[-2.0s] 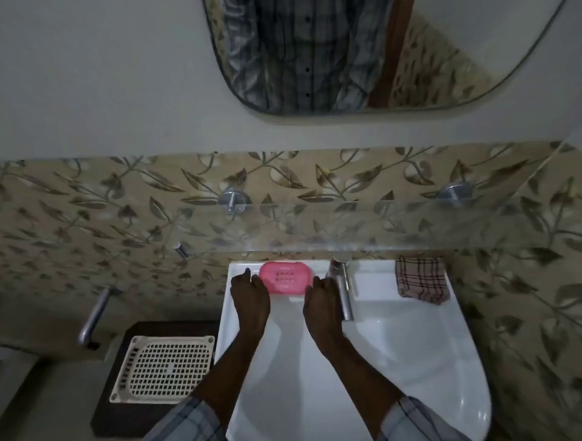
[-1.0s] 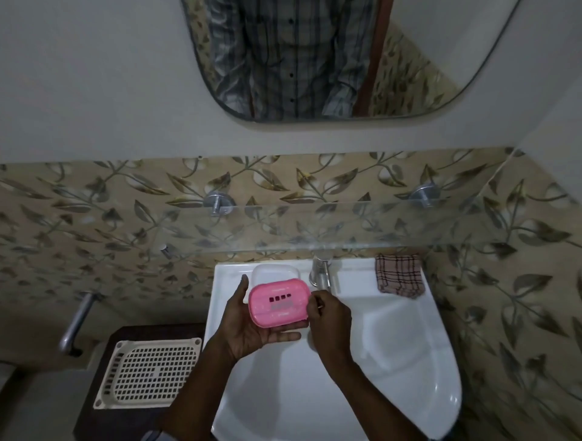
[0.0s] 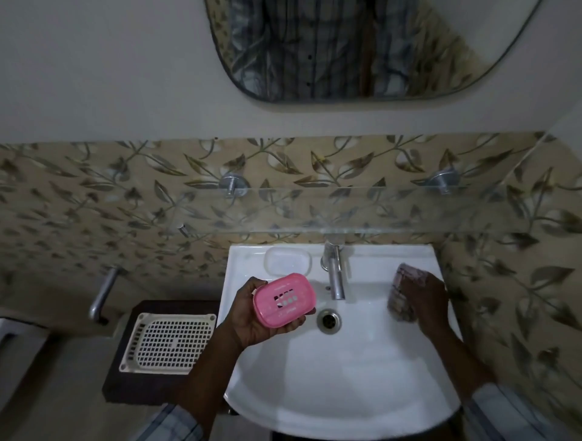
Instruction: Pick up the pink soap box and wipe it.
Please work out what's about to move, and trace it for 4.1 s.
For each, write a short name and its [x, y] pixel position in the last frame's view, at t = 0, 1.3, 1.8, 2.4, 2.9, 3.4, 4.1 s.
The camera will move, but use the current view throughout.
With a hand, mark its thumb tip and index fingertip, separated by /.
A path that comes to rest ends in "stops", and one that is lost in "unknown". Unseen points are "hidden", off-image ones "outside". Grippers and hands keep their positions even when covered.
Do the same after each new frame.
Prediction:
pink soap box: [284, 300] [299, 287] [291, 283] [298, 288] [295, 292] [288, 295] [293, 297]
checked cloth: [406, 291] [297, 324] [291, 318] [290, 323] [310, 327] [326, 297] [325, 295]
left hand: [275, 286]/[305, 294] [294, 269]/[312, 278] [287, 270]/[308, 285] [290, 276]/[317, 290] [289, 274]/[311, 283] [285, 275]/[308, 283] [292, 273]/[314, 284]
right hand: [401, 280]/[403, 278] [306, 327]/[294, 309] [300, 327]/[289, 298] [297, 340]/[276, 313] [324, 329]/[303, 315] [330, 301]/[315, 288] [325, 303]/[310, 280]

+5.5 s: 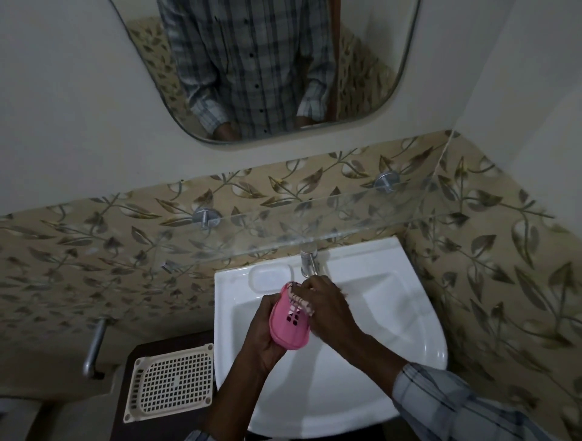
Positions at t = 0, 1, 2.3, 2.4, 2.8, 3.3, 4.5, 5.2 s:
pink soap box: [291, 318] [283, 304] [290, 305] [290, 301] [287, 310] [299, 314] [302, 313] [294, 295]
checked cloth: [302, 298] [312, 341] [290, 320] [291, 315] [317, 319] [331, 286] [308, 289] [304, 314]
left hand: [282, 298]/[302, 301] [273, 289]/[288, 289] [288, 294]/[304, 300] [290, 291]/[299, 297] [288, 293]/[297, 297] [295, 292]/[318, 300] [292, 288]/[314, 290] [281, 275]/[301, 284]
right hand: [303, 303]/[294, 291] [295, 308]/[297, 310] [290, 331]/[279, 305] [286, 325]/[280, 303] [340, 328]/[313, 318] [334, 288]/[325, 259] [311, 294]/[300, 280] [311, 312]/[293, 301]

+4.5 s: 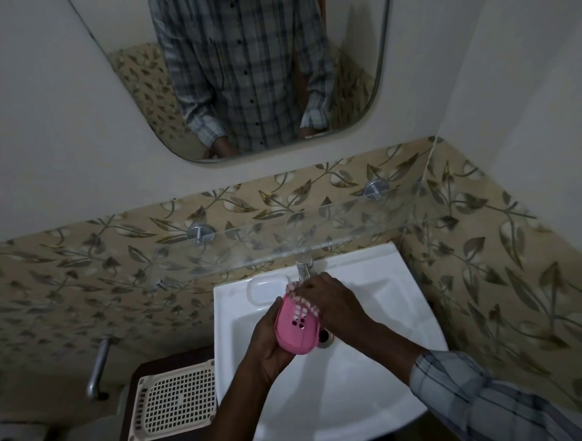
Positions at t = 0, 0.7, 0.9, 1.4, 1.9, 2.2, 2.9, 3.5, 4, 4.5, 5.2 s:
pink soap box: [297, 324] [289, 306] [297, 324] [286, 296] [290, 316] [284, 305] [280, 307] [291, 303] [284, 297] [302, 331] [300, 312]
checked cloth: [302, 300] [298, 326] [300, 311] [289, 312] [313, 315] [307, 330] [306, 329] [307, 354] [287, 319] [298, 293] [313, 315]
left hand: [287, 299]/[309, 300] [275, 286]/[296, 295] [282, 297]/[305, 299] [272, 288]/[296, 291] [277, 294]/[302, 305] [265, 284]/[284, 289] [296, 318]/[261, 288] [282, 299]/[306, 310] [269, 291]/[297, 298] [297, 302]/[315, 302] [298, 292]/[299, 295]
right hand: [305, 305]/[294, 291] [306, 323]/[287, 313] [306, 311]/[292, 301] [294, 314]/[283, 307] [322, 307]/[307, 307] [316, 331]/[298, 323] [277, 306]/[301, 307] [288, 329]/[295, 332] [286, 327]/[272, 316] [282, 315]/[284, 292] [305, 333]/[308, 297]

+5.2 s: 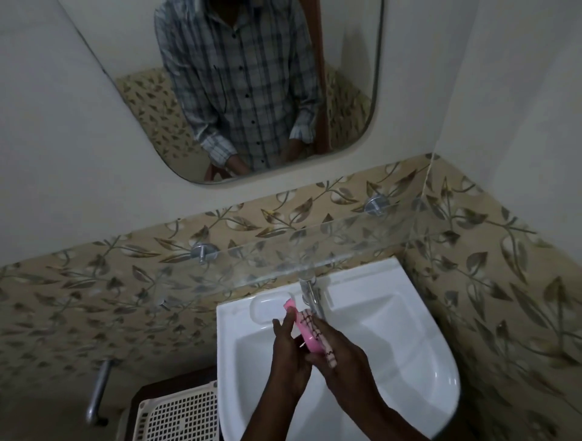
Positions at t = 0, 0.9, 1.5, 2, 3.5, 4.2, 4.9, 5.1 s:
pink soap box: [304, 330] [313, 344] [295, 323] [295, 323] [285, 334] [285, 344] [287, 341] [288, 333]
checked cloth: [317, 334] [319, 308] [317, 312] [304, 331] [317, 301] [299, 364] [302, 361] [309, 319]
left hand: [302, 310]/[303, 312] [309, 322]/[336, 354] [292, 304]/[318, 311] [294, 308]/[314, 315] [274, 319]/[303, 323] [281, 327]/[300, 331] [287, 324]/[308, 330] [281, 318]/[305, 320]
right hand: [310, 352]/[311, 315] [331, 316]/[313, 291] [326, 338]/[312, 323] [321, 354]/[300, 339] [332, 304]/[312, 284] [311, 364]/[286, 366] [320, 369]/[294, 371] [322, 328]/[306, 330]

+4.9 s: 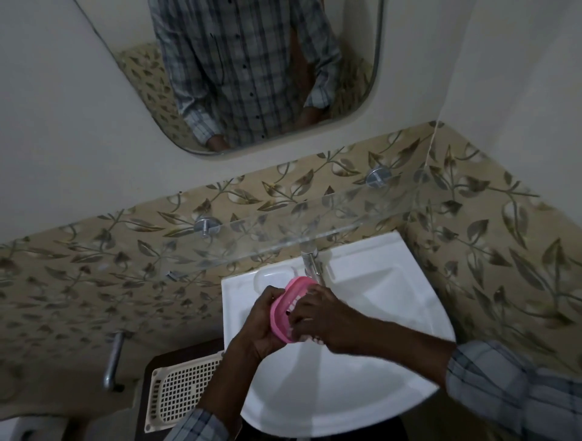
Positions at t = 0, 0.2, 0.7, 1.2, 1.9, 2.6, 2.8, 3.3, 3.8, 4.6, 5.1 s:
pink soap box: [290, 309] [291, 301] [293, 311] [285, 294] [291, 293] [281, 304] [290, 296] [286, 302] [284, 308] [271, 313] [278, 301]
checked cloth: [305, 327] [311, 288] [312, 302] [295, 321] [309, 296] [299, 312] [288, 305] [288, 314] [295, 326] [293, 308] [293, 309]
left hand: [290, 293]/[310, 299] [283, 288]/[307, 290] [289, 294]/[308, 299] [277, 291]/[297, 297] [288, 288]/[289, 273] [276, 287]/[306, 287] [283, 284]/[300, 285] [277, 293]/[294, 296] [275, 294]/[295, 292] [268, 295]/[292, 287] [270, 286]/[300, 285]
right hand: [321, 334]/[297, 336] [324, 296]/[308, 298] [320, 302]/[309, 307] [297, 319]/[291, 298] [288, 298]/[298, 280] [303, 309]/[296, 306] [293, 308]/[280, 292] [293, 328]/[274, 312] [299, 320]/[283, 318] [299, 293]/[302, 288] [326, 322]/[288, 300]

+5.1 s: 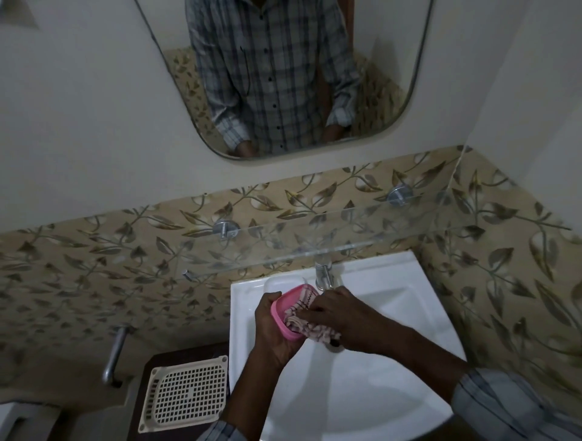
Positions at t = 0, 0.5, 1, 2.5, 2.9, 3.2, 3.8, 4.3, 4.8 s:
pink soap box: [292, 311] [295, 306] [292, 307] [295, 294] [290, 301] [287, 301] [306, 296] [284, 307] [267, 302]
checked cloth: [306, 320] [292, 324] [294, 328] [316, 308] [302, 314] [302, 325] [280, 311] [313, 315] [371, 323]
left hand: [285, 294]/[314, 296] [282, 293]/[307, 296] [282, 294]/[305, 294] [282, 279]/[277, 269] [279, 286]/[313, 289] [267, 283]/[300, 281] [277, 292]/[311, 286] [275, 292]/[303, 285] [249, 282]/[287, 283]
right hand: [339, 337]/[302, 311] [304, 331]/[283, 315] [303, 331]/[285, 316] [292, 326]/[302, 301] [298, 319]/[295, 295] [325, 331]/[306, 313] [330, 280]/[318, 267] [308, 298]/[307, 297] [365, 313]/[361, 299]

